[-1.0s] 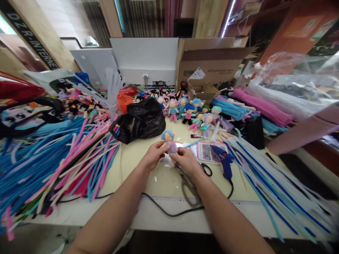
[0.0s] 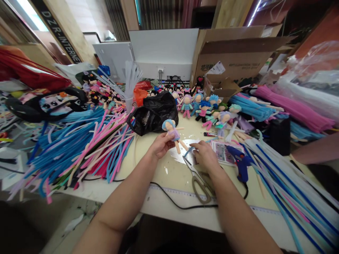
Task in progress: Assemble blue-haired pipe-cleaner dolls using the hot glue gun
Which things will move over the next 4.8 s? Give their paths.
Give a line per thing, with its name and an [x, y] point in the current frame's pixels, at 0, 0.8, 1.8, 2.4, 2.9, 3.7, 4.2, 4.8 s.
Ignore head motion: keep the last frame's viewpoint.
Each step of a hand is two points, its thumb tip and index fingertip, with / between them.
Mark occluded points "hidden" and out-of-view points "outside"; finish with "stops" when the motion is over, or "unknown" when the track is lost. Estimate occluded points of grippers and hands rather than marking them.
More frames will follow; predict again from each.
blue-haired doll in lilac dress: [174, 135] [174, 135] [181, 148] [179, 149] [179, 150] [175, 145] [175, 146] [174, 154]
light blue pipe cleaner: [189, 150] [190, 147] [189, 145] [188, 146] [187, 148] [190, 134] [185, 133] [187, 147]
large grey-handled scissors: [198, 179] [198, 179] [198, 179] [198, 179] [198, 179] [198, 179] [188, 179] [191, 183]
left hand: [175, 133]/[175, 135] [176, 135]/[176, 136] [183, 145]/[185, 149] [181, 147]/[184, 149] [181, 149]/[183, 152] [180, 142]/[182, 143] [179, 141]/[182, 142] [176, 148]/[181, 151]
right hand: [196, 150]/[190, 146] [194, 145]/[191, 145] [192, 145]/[189, 147] [192, 146]/[189, 148] [191, 147]/[189, 150] [190, 168]/[190, 160] [194, 179]/[189, 162] [191, 153]/[187, 150]

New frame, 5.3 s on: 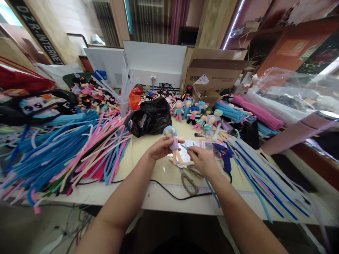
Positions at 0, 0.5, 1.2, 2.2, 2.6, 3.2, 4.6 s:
blue-haired doll in lilac dress: [173, 143] [167, 136] [174, 136] [171, 150] stops
light blue pipe cleaner: [203, 174] [202, 177] [200, 179] [173, 173] [162, 168] [162, 168] [179, 171]
large grey-handled scissors: [187, 174] [187, 174] [187, 174] [187, 174] [186, 173] [205, 166] [194, 172]
left hand: [173, 139]/[179, 141] [170, 134]/[173, 136] [172, 135]/[176, 134] [185, 149]/[183, 151] [182, 146]/[181, 148] [182, 148]/[184, 147] [180, 147]/[178, 145]
right hand: [188, 151]/[185, 150] [187, 153]/[188, 157] [186, 150]/[186, 154] [193, 161]/[190, 156] [193, 181]/[188, 168] [200, 173]/[197, 160] [199, 177]/[195, 168]

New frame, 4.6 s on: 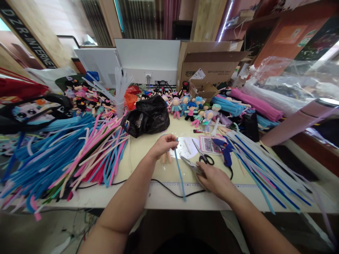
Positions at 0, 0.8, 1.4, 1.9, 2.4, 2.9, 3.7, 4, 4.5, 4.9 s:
blue-haired doll in lilac dress: [166, 151] [166, 151] [166, 151] [171, 146] [187, 131] [195, 127] [182, 125] [176, 127] stops
light blue pipe cleaner: [179, 169] [190, 153] [197, 163] [197, 167] [185, 140] [191, 141] [193, 143] [191, 137] [186, 144] [187, 145]
left hand: [179, 145]/[177, 143] [184, 142]/[179, 142] [170, 133]/[170, 138] [168, 145]/[160, 146] [170, 132]/[164, 135] [169, 128]/[170, 133] [173, 133]/[171, 134] stops
right hand: [200, 174]/[196, 165] [188, 153]/[187, 159] [191, 158]/[192, 160] [189, 153]/[190, 155] [175, 139]/[178, 141] [181, 139]/[183, 139] [187, 133]/[182, 138] [188, 138]/[182, 135] [181, 143]/[180, 146] [180, 145]/[178, 147]

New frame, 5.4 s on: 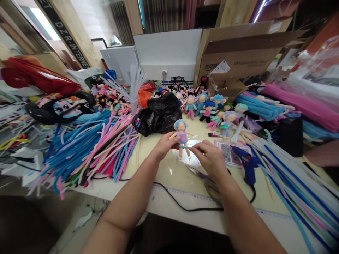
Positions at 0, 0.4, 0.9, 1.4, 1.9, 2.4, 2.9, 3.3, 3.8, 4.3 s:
blue-haired doll in lilac dress: [182, 137] [176, 131] [178, 131] [189, 132] [183, 135] stops
light blue pipe cleaner: [196, 150] [190, 161] [200, 170] stops
blue hot glue gun: [248, 162] [248, 162] [248, 162] [255, 158] [226, 135] [208, 146] [204, 146] [205, 146] [206, 146] [208, 146]
left hand: [182, 137]/[183, 136] [178, 133]/[177, 132] [177, 129]/[178, 131] [188, 132]/[187, 131] [185, 134]/[182, 136] [185, 133]/[182, 139] stops
right hand: [191, 148]/[191, 152] [186, 158]/[188, 161] [245, 174]/[254, 180] [249, 160]/[247, 160] [219, 140]/[218, 142] [202, 149]/[205, 151] stops

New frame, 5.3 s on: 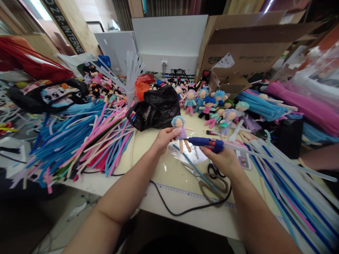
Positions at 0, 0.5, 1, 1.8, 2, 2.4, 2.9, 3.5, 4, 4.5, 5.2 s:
blue-haired doll in lilac dress: [181, 132] [181, 132] [180, 131] [182, 130] [182, 132] [181, 132] [181, 132] [179, 130] [179, 129] [177, 127] [179, 125]
blue hot glue gun: [209, 143] [212, 142] [215, 141] [225, 139] [224, 140] [224, 141] [226, 141] [227, 141] [226, 142] [224, 141] [223, 141]
right hand: [201, 147]/[203, 150] [204, 146]/[203, 147] [206, 145]/[207, 150] [209, 142]/[207, 148] [207, 143]/[206, 151] [206, 144]/[205, 152] [206, 143]/[205, 152] [207, 144]/[209, 153] [206, 144]/[209, 154] stops

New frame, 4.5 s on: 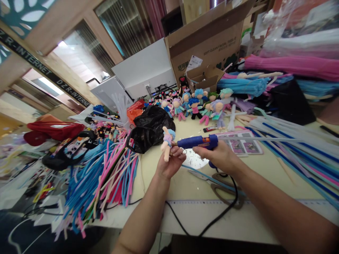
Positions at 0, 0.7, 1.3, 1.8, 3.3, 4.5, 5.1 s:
blue-haired doll in lilac dress: [168, 140] [169, 138] [167, 138] [167, 138] [174, 140] [163, 141] [174, 147]
light blue pipe cleaner: [209, 177] [209, 177] [209, 177] [209, 177] [209, 177] [208, 159] [193, 154]
blue hot glue gun: [202, 142] [201, 142] [200, 143] [199, 144] [247, 141] [236, 152] [236, 152]
left hand: [171, 142]/[171, 146] [170, 141]/[171, 146] [165, 141]/[171, 142] [165, 141]/[170, 142] [173, 143]/[172, 146] [160, 140]/[164, 139] [173, 146]/[174, 145]
right hand: [193, 148]/[201, 156] [192, 147]/[198, 154] [191, 147]/[195, 152] [191, 148]/[196, 151] [239, 143]/[242, 145] [202, 160]/[201, 162] [183, 156]/[189, 159]

